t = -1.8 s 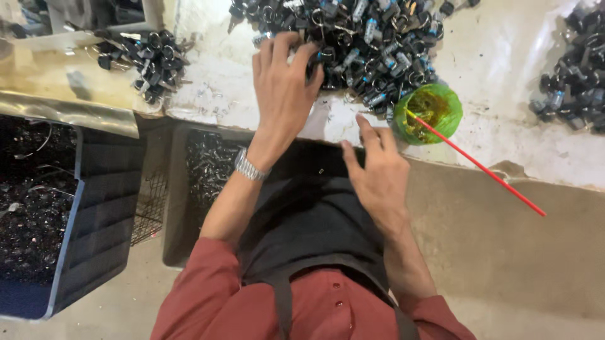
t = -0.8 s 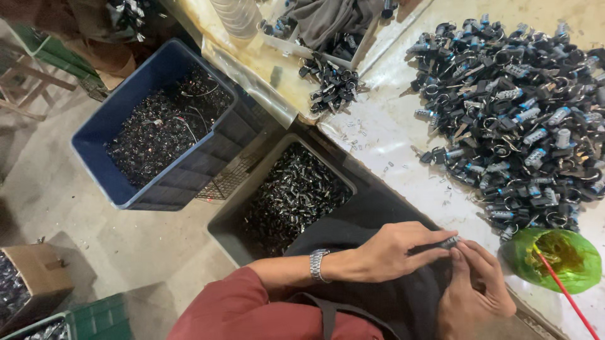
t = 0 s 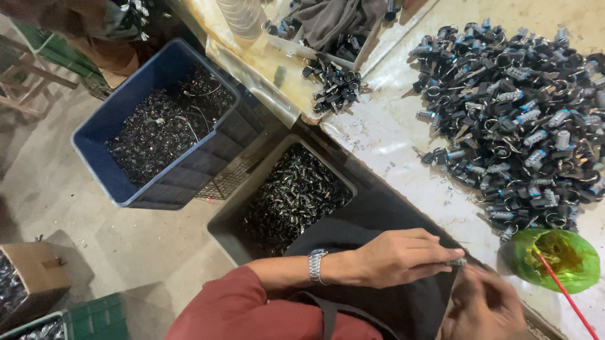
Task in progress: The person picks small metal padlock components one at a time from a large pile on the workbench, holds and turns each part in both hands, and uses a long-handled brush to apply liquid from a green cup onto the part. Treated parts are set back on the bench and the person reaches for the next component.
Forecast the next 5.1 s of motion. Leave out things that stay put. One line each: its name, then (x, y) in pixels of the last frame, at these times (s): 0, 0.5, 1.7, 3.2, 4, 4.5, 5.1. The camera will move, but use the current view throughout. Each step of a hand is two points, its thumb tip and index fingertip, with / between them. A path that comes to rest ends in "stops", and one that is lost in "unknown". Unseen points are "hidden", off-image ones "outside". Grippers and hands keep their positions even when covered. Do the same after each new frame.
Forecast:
red long-handled brush: (565, 293) (575, 282) outside outside stops
lock cylinder with keys: (454, 262) (445, 234) (412, 213) hidden hidden hidden hidden
lock cylinder with keys: hidden hidden hidden (422, 220) (416, 216) (428, 222) (431, 232)
left hand: (441, 269)/(461, 249) (440, 248)/(448, 226) (413, 222)/(418, 206) (414, 217)/(425, 212) (404, 211)/(417, 208) (423, 232)/(433, 212) (425, 240)/(434, 222)
right hand: (467, 281)/(474, 280) outside/(595, 303) outside (427, 230)/(451, 208) (476, 248)/(480, 234) (468, 252)/(472, 246) (470, 240)/(478, 237)

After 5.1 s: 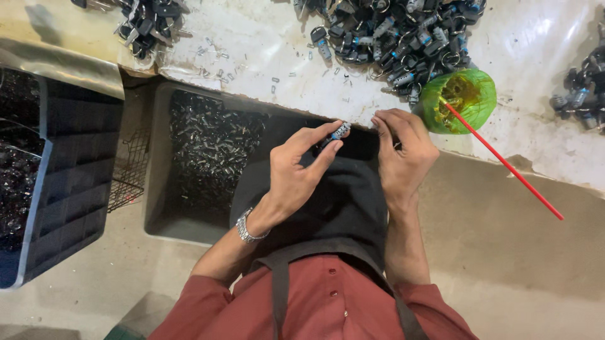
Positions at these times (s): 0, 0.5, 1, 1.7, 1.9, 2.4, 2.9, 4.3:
red long-handled brush: (501, 160) (501, 160) (501, 160) (501, 160) (501, 160) (501, 160) (511, 167) (506, 176)
lock cylinder with keys: (338, 133) (346, 140) (347, 142) (359, 154) (361, 156) (362, 154) (367, 156) (341, 135)
left hand: (337, 144)/(337, 121) (344, 151)/(344, 127) (345, 154)/(344, 130) (357, 166)/(354, 144) (358, 169)/(356, 147) (357, 166)/(357, 145) (361, 167)/(363, 146) (337, 142)/(333, 122)
right hand: (377, 119)/(383, 112) (379, 114)/(383, 112) (381, 127)/(381, 121) (373, 151)/(377, 147) (376, 150)/(380, 147) (372, 153)/(382, 150) (539, 185)/(512, 163) (531, 205)/(515, 182)

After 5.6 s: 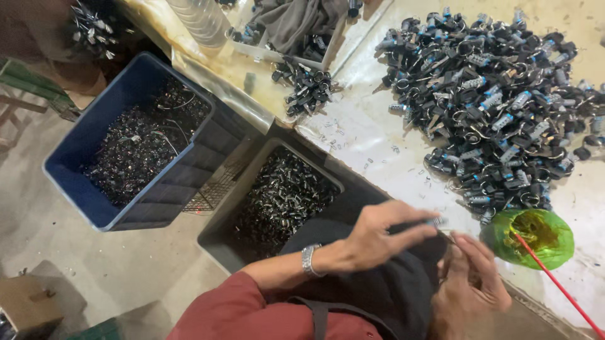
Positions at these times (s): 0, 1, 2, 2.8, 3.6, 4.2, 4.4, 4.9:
red long-handled brush: (554, 281) (554, 281) (498, 300) (570, 313) (585, 316) stops
lock cylinder with keys: (434, 222) (430, 240) (434, 233) hidden hidden hidden hidden hidden
lock cylinder with keys: hidden hidden hidden hidden (404, 133) (409, 236) stops
left hand: (427, 233)/(433, 214) (422, 251)/(431, 232) (427, 243)/(432, 222) (384, 199)/(392, 181) (393, 145)/(392, 133) (397, 239)/(412, 227) (401, 246)/(412, 232) (413, 246)/(421, 233)
right hand: (456, 245)/(457, 241) (529, 271)/(521, 269) (521, 332)/(508, 310) (560, 315)/(555, 304) (420, 237)/(437, 225) (423, 253)/(428, 244) (421, 252)/(427, 244) (428, 261)/(434, 255)

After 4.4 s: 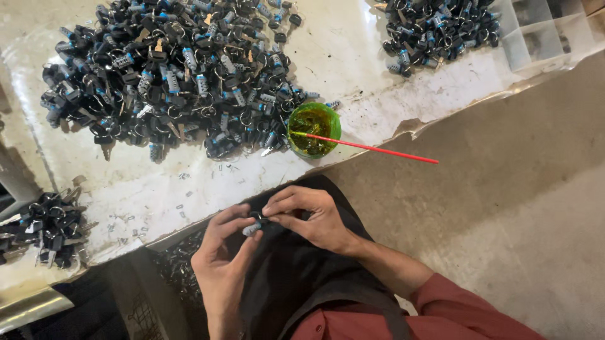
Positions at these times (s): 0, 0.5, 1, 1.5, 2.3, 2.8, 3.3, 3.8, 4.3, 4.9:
red long-handled brush: (364, 146) (364, 146) (364, 146) (364, 146) (364, 146) (377, 155) (376, 142) (351, 175) (367, 164) (276, 200)
lock cylinder with keys: (253, 227) (258, 225) (279, 216) (280, 215) (289, 216) (274, 210) (266, 211) (272, 200) (254, 208) hidden
left hand: (258, 235)/(250, 220) (265, 224)/(254, 215) (283, 223)/(270, 209) (286, 223)/(273, 209) (290, 224)/(283, 210) (272, 220)/(265, 202) (270, 219)/(258, 206) (278, 211)/(263, 198) (261, 219)/(244, 206) (151, 151)/(135, 151)
right hand: (274, 219)/(268, 212) (286, 217)/(281, 211) (287, 215)/(286, 209) (288, 216)/(289, 209) (296, 218)/(301, 208) (380, 152)/(366, 149) (386, 134)/(375, 140) (404, 158)/(387, 166) (431, 150)/(403, 152) (299, 197)/(298, 191)

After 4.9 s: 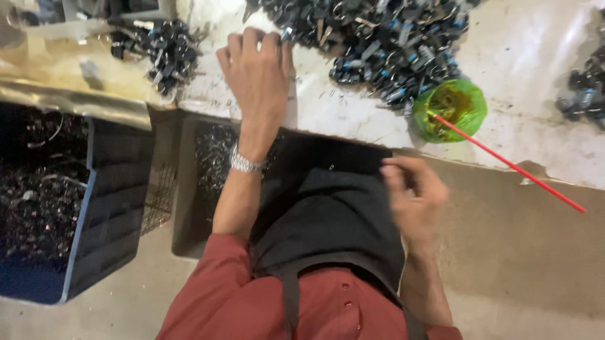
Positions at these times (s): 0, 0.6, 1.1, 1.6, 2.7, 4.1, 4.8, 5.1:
lock cylinder with keys: (285, 36) (286, 100) (332, 128) (347, 145) (355, 157) (325, 148) hidden hidden
lock cylinder with keys: hidden hidden hidden hidden hidden hidden (341, 68) (329, 69)
left hand: (289, 40)/(277, 32) (283, 102)/(295, 85) (333, 145)/(331, 120) (344, 159)/(338, 140) (354, 167)/(352, 145) (324, 156)/(318, 141) (338, 80)/(333, 57) (318, 78)/(317, 61)
right hand: (390, 166)/(393, 160) (330, 144)/(341, 114) (359, 122)/(358, 115) (368, 147)/(369, 139) (505, 170)/(514, 158) (558, 200)/(528, 180) (345, 141)/(355, 113) (338, 138)/(351, 109)

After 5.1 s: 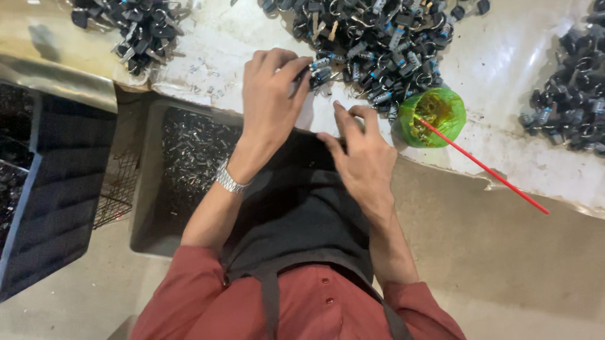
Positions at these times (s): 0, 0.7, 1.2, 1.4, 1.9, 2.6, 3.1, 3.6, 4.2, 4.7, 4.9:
red long-handled brush: (482, 165) (482, 165) (482, 165) (482, 165) (482, 165) (498, 183) (468, 185) (469, 189) (480, 159) stops
lock cylinder with keys: (319, 66) (303, 104) (335, 145) (339, 149) (348, 157) (348, 158) (362, 157) (360, 157) hidden hidden hidden
lock cylinder with keys: hidden (320, 82) (320, 82) (320, 82) (320, 82) (320, 82) (320, 82) (320, 82) (320, 82) (286, 101) (288, 117)
left hand: (307, 75)/(307, 57) (305, 117)/(295, 98) (324, 140)/(340, 145) (324, 143)/(341, 152) (336, 161)/(345, 158) (340, 160)/(350, 155) (351, 155)/(365, 157) (348, 155)/(363, 157) (293, 121)/(287, 109) (298, 106)/(293, 85) (302, 113)/(295, 105)
right hand: (323, 137)/(337, 109) (343, 126)/(342, 114) (348, 149)/(353, 141) (353, 149)/(360, 141) (356, 164)/(365, 158) (504, 178)/(487, 171) (505, 203)/(479, 189) (500, 205)/(481, 194) (414, 161)/(411, 161) (330, 149)/(336, 128) (344, 155)/(348, 149)

